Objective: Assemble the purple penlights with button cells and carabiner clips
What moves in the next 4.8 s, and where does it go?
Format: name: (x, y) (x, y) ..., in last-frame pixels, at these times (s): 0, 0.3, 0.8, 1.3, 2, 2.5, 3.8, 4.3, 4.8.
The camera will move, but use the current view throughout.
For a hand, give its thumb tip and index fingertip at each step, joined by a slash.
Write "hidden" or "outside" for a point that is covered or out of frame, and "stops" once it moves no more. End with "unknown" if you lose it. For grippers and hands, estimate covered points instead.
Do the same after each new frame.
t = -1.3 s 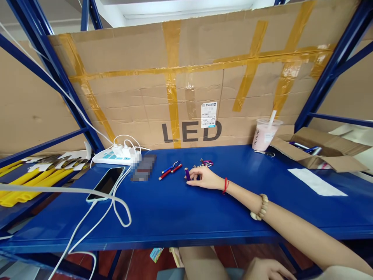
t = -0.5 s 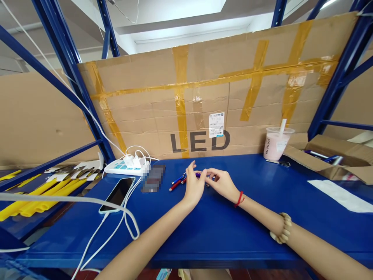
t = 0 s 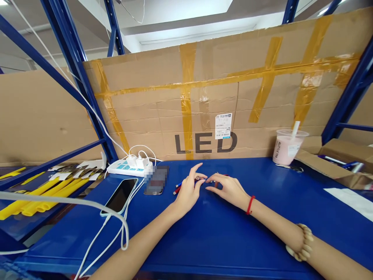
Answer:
purple penlight body: (202, 180) (197, 183) (204, 188) (199, 185) (198, 187) (191, 187) hidden (202, 191) (205, 195)
left hand: (202, 177)/(203, 163) (204, 181)/(205, 174) (207, 186)/(212, 187) (203, 182)/(204, 189) (203, 182)/(205, 195) (190, 172)/(194, 188) (207, 180)/(206, 191) (208, 178)/(209, 190) (210, 181)/(213, 194)
right hand: (207, 187)/(206, 184) (210, 191)/(211, 187) (210, 191)/(211, 191) (204, 196)/(207, 197) (211, 189)/(209, 192) (209, 186)/(205, 187) (208, 185)/(210, 187) (211, 179)/(212, 182) (212, 176)/(213, 181)

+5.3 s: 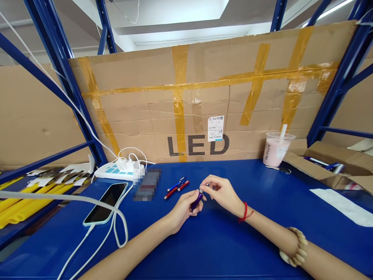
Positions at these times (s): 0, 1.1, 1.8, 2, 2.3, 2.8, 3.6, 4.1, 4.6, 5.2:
purple penlight body: (196, 201) (194, 194) (193, 202) (193, 203) (192, 202) (192, 203) (193, 199) (193, 198) (193, 199) (197, 200)
small silver button cell: (201, 190) (200, 188) (204, 200) (202, 201) (199, 200) hidden hidden hidden hidden hidden
left hand: (202, 188)/(204, 199) (201, 189)/(195, 197) (206, 201)/(197, 203) (205, 202)/(195, 203) (202, 200)/(195, 204) (201, 202)/(197, 204) (202, 197)/(203, 198) (200, 197)/(200, 199) (200, 199)/(200, 201) (202, 201)/(203, 201)
right hand: (200, 185)/(202, 189) (200, 188)/(202, 190) (201, 200)/(206, 203) (200, 199)/(205, 206) (198, 197)/(205, 209) (199, 198)/(209, 211) (201, 194)/(206, 202) (200, 192)/(206, 202) (199, 193)/(205, 204) (202, 198)/(207, 206)

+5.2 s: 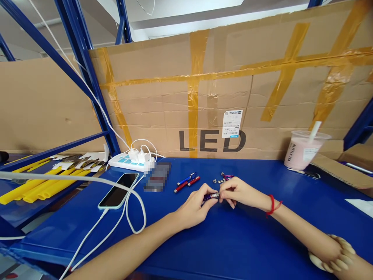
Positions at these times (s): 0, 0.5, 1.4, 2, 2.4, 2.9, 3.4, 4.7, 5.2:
purple penlight body: (210, 197) (209, 200) (206, 195) (207, 196) (208, 194) (207, 194) (212, 197) (199, 185) (199, 188)
left hand: (216, 198)/(217, 199) (212, 200)/(213, 206) (210, 197)/(212, 198) (212, 196)/(214, 197) (213, 195)/(216, 196) (211, 195)/(214, 196) (218, 199)/(219, 200) (203, 185)/(206, 184) (205, 185)/(207, 184)

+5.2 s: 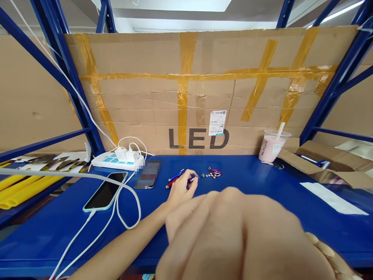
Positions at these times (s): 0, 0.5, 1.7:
purple penlight body: (190, 182) hidden (208, 185)
left hand: (196, 179)/(197, 178) (194, 182)/(196, 179) (214, 183)/(209, 190)

